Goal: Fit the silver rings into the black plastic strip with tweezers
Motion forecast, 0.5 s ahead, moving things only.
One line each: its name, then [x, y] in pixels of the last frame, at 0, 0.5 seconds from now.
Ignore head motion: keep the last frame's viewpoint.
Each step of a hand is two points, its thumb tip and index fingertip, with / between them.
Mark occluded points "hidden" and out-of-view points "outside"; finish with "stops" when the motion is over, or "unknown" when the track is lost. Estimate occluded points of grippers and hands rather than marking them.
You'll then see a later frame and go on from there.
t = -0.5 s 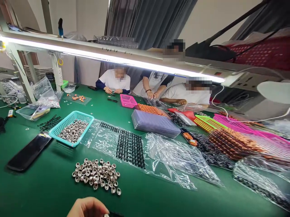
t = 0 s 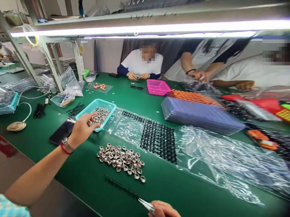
left hand: [100, 127]/[101, 121] [119, 172]/[119, 171]

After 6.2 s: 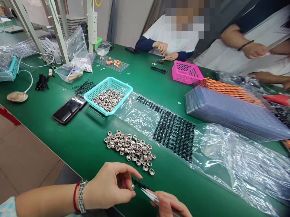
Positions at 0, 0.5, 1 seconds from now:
black plastic strip: [140, 184] [124, 172] [124, 172]
left hand: [136, 199]/[142, 183] [111, 115]/[114, 108] [122, 150]/[122, 151]

